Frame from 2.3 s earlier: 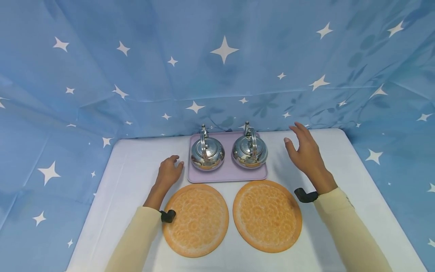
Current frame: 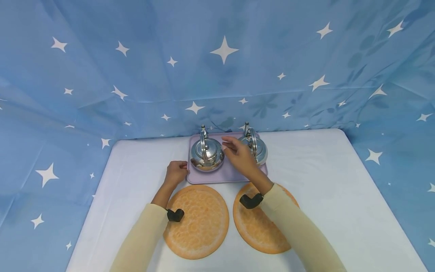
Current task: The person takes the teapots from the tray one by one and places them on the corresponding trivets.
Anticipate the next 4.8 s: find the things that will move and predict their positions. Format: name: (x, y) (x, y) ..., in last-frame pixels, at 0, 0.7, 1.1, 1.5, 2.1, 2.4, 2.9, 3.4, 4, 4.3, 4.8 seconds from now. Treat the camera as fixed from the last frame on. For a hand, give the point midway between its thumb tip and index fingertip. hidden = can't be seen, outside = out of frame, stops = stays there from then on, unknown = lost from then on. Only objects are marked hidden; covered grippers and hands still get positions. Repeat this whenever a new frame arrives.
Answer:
shiny steel teapot: (207, 154) (207, 154) (207, 154) (205, 154) (204, 155) (205, 154) (205, 155) (205, 155) (203, 157) (200, 158) (198, 162)
right hand: (226, 142) (213, 147) (207, 150) (205, 149) (203, 150) (204, 150) (204, 150) (205, 151) (202, 153) (199, 154) (197, 160)

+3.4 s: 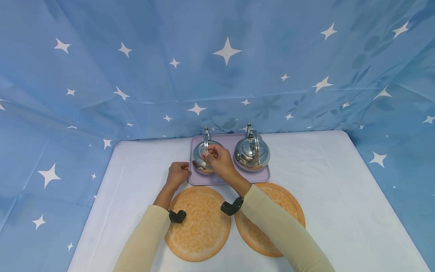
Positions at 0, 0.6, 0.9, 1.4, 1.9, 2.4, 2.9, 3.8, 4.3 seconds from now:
shiny steel teapot: (207, 156) (205, 158) (202, 160) (199, 164) (196, 172) (195, 182) (196, 193) (194, 203) (197, 206)
right hand: (206, 153) (204, 154) (201, 155) (199, 162) (195, 172) (194, 185) (193, 200) (191, 213) (194, 214)

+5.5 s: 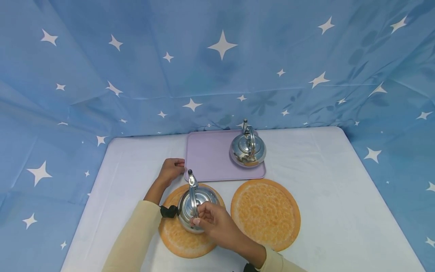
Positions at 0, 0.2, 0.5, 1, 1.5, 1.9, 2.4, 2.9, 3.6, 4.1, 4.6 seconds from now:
right hand: (196, 220) (197, 220) (197, 220) (198, 215) (209, 200) (224, 188) (237, 179) (244, 175) (255, 169) (263, 164) (267, 157)

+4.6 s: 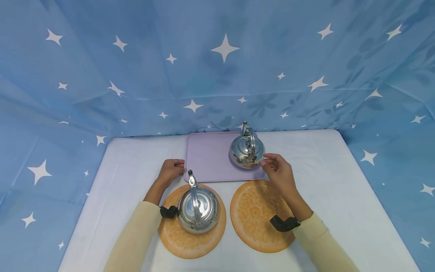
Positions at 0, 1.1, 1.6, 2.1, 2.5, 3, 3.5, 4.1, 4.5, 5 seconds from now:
right hand: (266, 158) (264, 152) (261, 149) (258, 148) (257, 145) (255, 146) (255, 146) (255, 147) (258, 147) (260, 149)

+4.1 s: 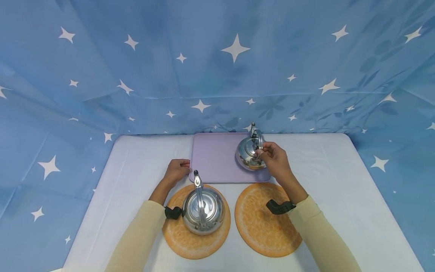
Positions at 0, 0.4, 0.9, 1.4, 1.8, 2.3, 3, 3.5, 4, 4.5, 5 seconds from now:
shiny steel teapot: (253, 153) (255, 154) (257, 156) (255, 160) (252, 166) (253, 171) (258, 183) (264, 191) (271, 202) (272, 209) (271, 210)
right hand: (262, 149) (266, 149) (268, 151) (266, 154) (262, 162) (265, 168) (270, 182) (277, 191) (284, 204) (285, 213) (284, 221)

